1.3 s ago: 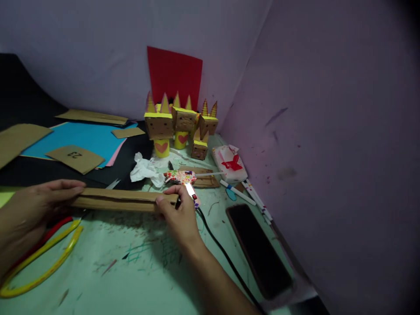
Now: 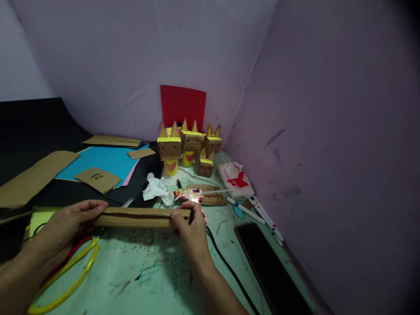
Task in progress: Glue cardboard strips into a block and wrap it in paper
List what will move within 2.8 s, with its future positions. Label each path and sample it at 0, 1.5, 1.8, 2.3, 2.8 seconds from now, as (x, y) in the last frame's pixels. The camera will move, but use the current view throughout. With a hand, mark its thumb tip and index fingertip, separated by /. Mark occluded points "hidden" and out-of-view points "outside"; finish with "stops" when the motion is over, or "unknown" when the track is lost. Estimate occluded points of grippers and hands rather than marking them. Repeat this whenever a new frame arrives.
folded brown cardboard strip: (141, 217) (145, 221) stops
left hand: (107, 210)/(105, 206) (107, 203)/(107, 211) stops
right hand: (174, 213)/(180, 208) (180, 208)/(186, 207) (185, 204)/(190, 206) (183, 205)/(188, 208) (183, 205)/(187, 208)

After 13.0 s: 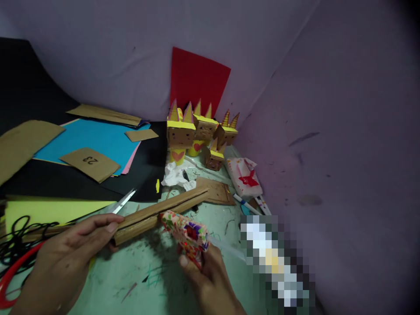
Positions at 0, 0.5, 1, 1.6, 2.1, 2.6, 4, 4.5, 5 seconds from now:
folded brown cardboard strip: (161, 214) (164, 213) (164, 214) (162, 213) (162, 212) (161, 212) (162, 212) (161, 212) (157, 222)
floral patterned hot glue gun: (188, 236) (195, 233) (197, 231) (212, 225) (221, 219) (228, 215) (229, 214) (221, 219) (199, 177)
right hand: (185, 255)/(182, 243) (187, 251)/(188, 233) (188, 251)/(189, 242) (205, 240)/(203, 235) (213, 233)/(211, 229) (220, 225)/(219, 224) (219, 231)/(219, 226) (215, 233)/(214, 231) (200, 189)/(201, 188)

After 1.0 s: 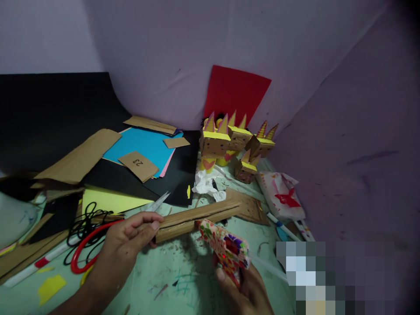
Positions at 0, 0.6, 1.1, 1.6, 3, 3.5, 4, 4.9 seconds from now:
folded brown cardboard strip: (197, 220) (195, 219) (196, 218) (195, 218) (194, 218) (194, 218) (190, 227) (181, 245)
floral patterned hot glue gun: (226, 245) (241, 241) (252, 237) (260, 234) (261, 233) (253, 237) (230, 188) (227, 199)
right hand: (218, 264)/(218, 255) (235, 257)/(231, 250) (245, 251)/(239, 246) (252, 244)/(248, 242) (250, 250)/(248, 244) (248, 252)/(244, 248) (232, 200)/(232, 200) (217, 267)/(212, 248)

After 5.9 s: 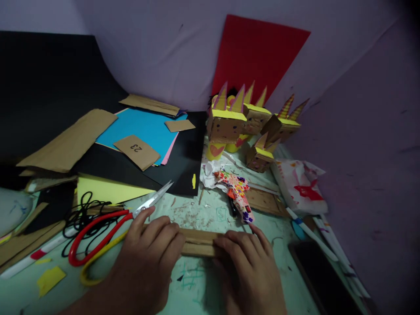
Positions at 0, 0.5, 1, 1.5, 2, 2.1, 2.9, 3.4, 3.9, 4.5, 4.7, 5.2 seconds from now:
folded brown cardboard strip: (197, 244) (186, 243) (186, 243) (192, 244) (201, 243) (203, 243) (197, 243) (199, 246) (182, 249) (180, 267) (179, 268) (190, 257)
left hand: (175, 248)/(185, 240) (147, 243)/(153, 219) (155, 249)/(164, 239) (155, 243)/(166, 240) (176, 241)/(183, 239) (175, 242)/(183, 238) (176, 244)/(183, 240) (178, 256)/(189, 248) (94, 209)/(98, 203) (132, 260)/(146, 221) (139, 270)/(155, 239) (163, 255)/(178, 250)
right hand: (224, 252)/(213, 243) (218, 250)/(207, 240) (217, 250)/(209, 241) (229, 250)/(220, 240) (245, 257)/(247, 233) (256, 259)/(258, 240) (223, 258)/(218, 246) (218, 254)/(208, 247) (211, 258)/(200, 253) (213, 271)/(205, 253) (215, 266)/(211, 232) (214, 272)/(204, 254)

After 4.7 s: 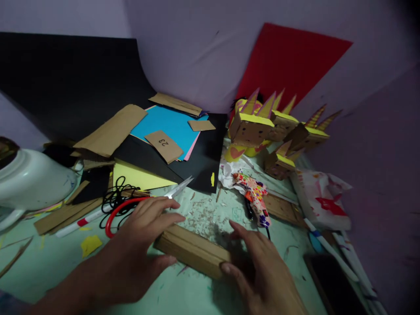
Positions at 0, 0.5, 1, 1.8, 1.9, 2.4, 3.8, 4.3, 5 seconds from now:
folded brown cardboard strip: (200, 254) (209, 247) (206, 247) (204, 246) (205, 245) (205, 245) (205, 245) (200, 243) (202, 252)
left hand: (164, 250)/(181, 225) (185, 241)/(198, 239) (186, 252)/(195, 236) (149, 228)/(161, 216) (150, 220)/(158, 211) (182, 251)/(192, 234) (179, 248)/(189, 229) (169, 243)/(182, 226) (167, 255)/(183, 236)
right hand: (231, 259)/(231, 227) (230, 264)/(222, 247) (230, 267)/(223, 248) (228, 267)/(223, 249) (228, 267)/(223, 248) (229, 269)/(225, 246) (238, 272)/(229, 244) (230, 269)/(224, 240) (234, 282)/(227, 250)

